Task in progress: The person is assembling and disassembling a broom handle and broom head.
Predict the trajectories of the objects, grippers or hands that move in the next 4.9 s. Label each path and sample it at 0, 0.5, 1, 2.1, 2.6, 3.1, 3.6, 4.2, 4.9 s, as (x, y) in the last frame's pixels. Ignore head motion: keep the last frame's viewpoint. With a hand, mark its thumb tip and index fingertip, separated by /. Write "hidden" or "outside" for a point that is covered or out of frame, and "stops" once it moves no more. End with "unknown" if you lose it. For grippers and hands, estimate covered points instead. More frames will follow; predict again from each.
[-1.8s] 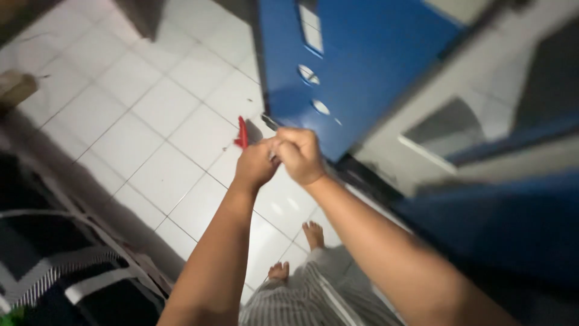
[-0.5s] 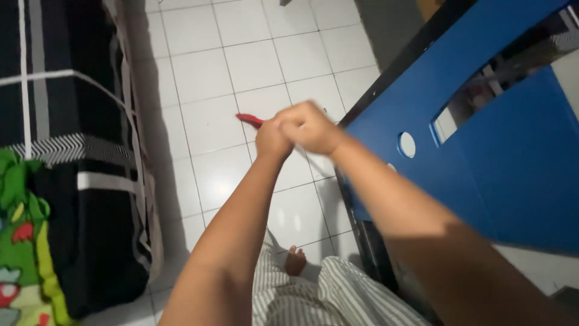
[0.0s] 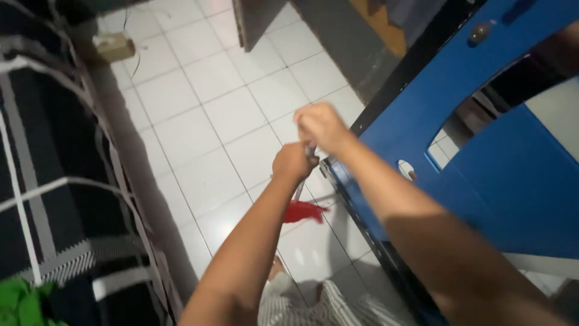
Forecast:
red broom with gray handle: (298, 192) (248, 134) (185, 200) (181, 101) (159, 62) (99, 20) (132, 38) outside outside
left hand: (314, 161)/(308, 154) (283, 142)/(281, 143) (213, 164)/(207, 169) (210, 90)/(199, 97) (203, 79)/(200, 80) (149, 24)/(139, 25) (176, 41)/(173, 46) outside outside
right hand: (301, 117)/(297, 129) (267, 147)/(277, 154) (173, 103)/(188, 118) (172, 19)/(182, 27) (147, 35)/(158, 43) outside outside outside outside

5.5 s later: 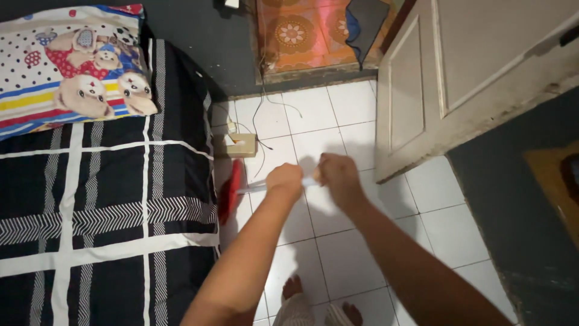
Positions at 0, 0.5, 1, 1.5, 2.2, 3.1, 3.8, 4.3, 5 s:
red broom with gray handle: (261, 187) (310, 183) (342, 134) (351, 118) (350, 63) (389, 16) (413, 43) (402, 103) (432, 187)
left hand: (293, 184)/(296, 181) (341, 183)/(341, 185) (374, 143)/(376, 142) (370, 126)/(375, 123) (371, 84)/(374, 84) (418, 40)/(421, 41) (425, 82)/(423, 84) (421, 124)/(419, 126) (457, 203)/(436, 198)
right hand: (327, 161)/(327, 176) (353, 159)/(353, 176) (435, 114)/(431, 136) (409, 84)/(405, 98) (429, 42)/(421, 58) outside (430, 31)/(423, 38) (474, 66)/(470, 81) (521, 159)/(527, 183)

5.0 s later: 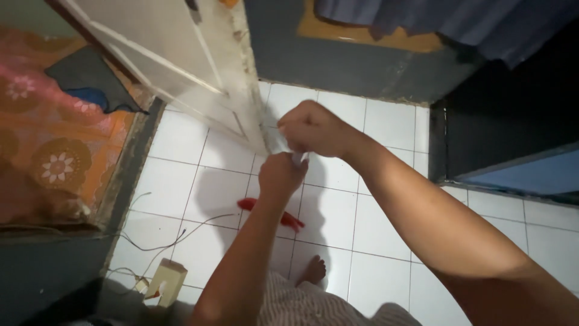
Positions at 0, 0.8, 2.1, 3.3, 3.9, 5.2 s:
red broom with gray handle: (281, 190) (403, 159) (396, 93) (435, 48) (428, 62) (381, 44)
left hand: (307, 159)/(296, 169) (440, 150)/(421, 142) (412, 122)/(406, 120) (450, 56)/(441, 56) (444, 64)/(433, 65) (385, 66)/(380, 69)
right hand: (285, 130)/(310, 138) (485, 92)/(482, 116) (456, 58)/(450, 78) outside (448, 50)/(442, 54) (405, 18)/(402, 27)

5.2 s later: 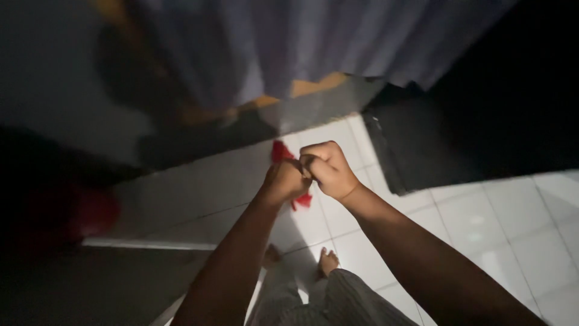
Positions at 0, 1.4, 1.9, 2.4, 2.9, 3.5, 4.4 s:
red broom with gray handle: (294, 172) (209, 214) (184, 285) outside outside outside outside
cream paneled wooden door: (100, 281) (100, 281) (100, 281) (100, 281) outside outside outside
left hand: (308, 176)/(303, 175) (181, 205)/(168, 203) (148, 239)/(112, 242) unknown
right hand: (311, 164)/(312, 176) (125, 231)/(149, 230) outside unknown

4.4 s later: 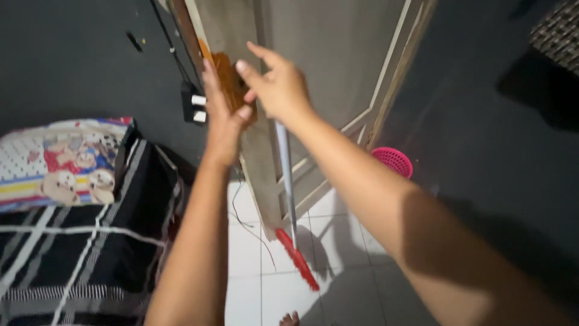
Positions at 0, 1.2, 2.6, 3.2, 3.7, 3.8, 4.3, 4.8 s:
red broom with gray handle: (289, 186) (366, 294) (480, 237) (388, 229) (403, 173) (413, 166) (413, 183) (434, 162)
cream paneled wooden door: (312, 91) (304, 139) stops
left hand: (252, 106)/(205, 61) (385, 283)/(378, 274) (473, 237)/(465, 232) (393, 223)/(386, 223) (413, 185)/(411, 181) (425, 174)/(421, 170) (428, 185)/(419, 184) (450, 172)/(443, 171)
right hand: (239, 70)/(252, 39) (389, 252)/(405, 278) (538, 230)/(534, 241) (438, 160)/(447, 180) (432, 145)/(433, 156) (452, 130)/(454, 145) (456, 123)/(460, 135) (459, 137)/(471, 149)

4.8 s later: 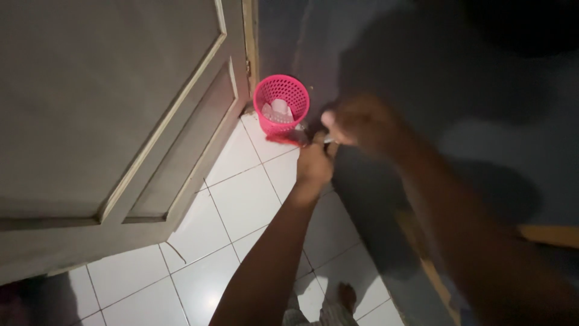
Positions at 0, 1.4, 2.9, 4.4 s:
red broom with gray handle: (309, 142) (405, 264) outside hidden
cream paneled wooden door: (109, 118) (109, 118) (109, 118) outside
left hand: (336, 140)/(328, 134) (412, 210)/(402, 192) unknown
right hand: (331, 118)/(351, 137) (450, 192)/(462, 222) unknown

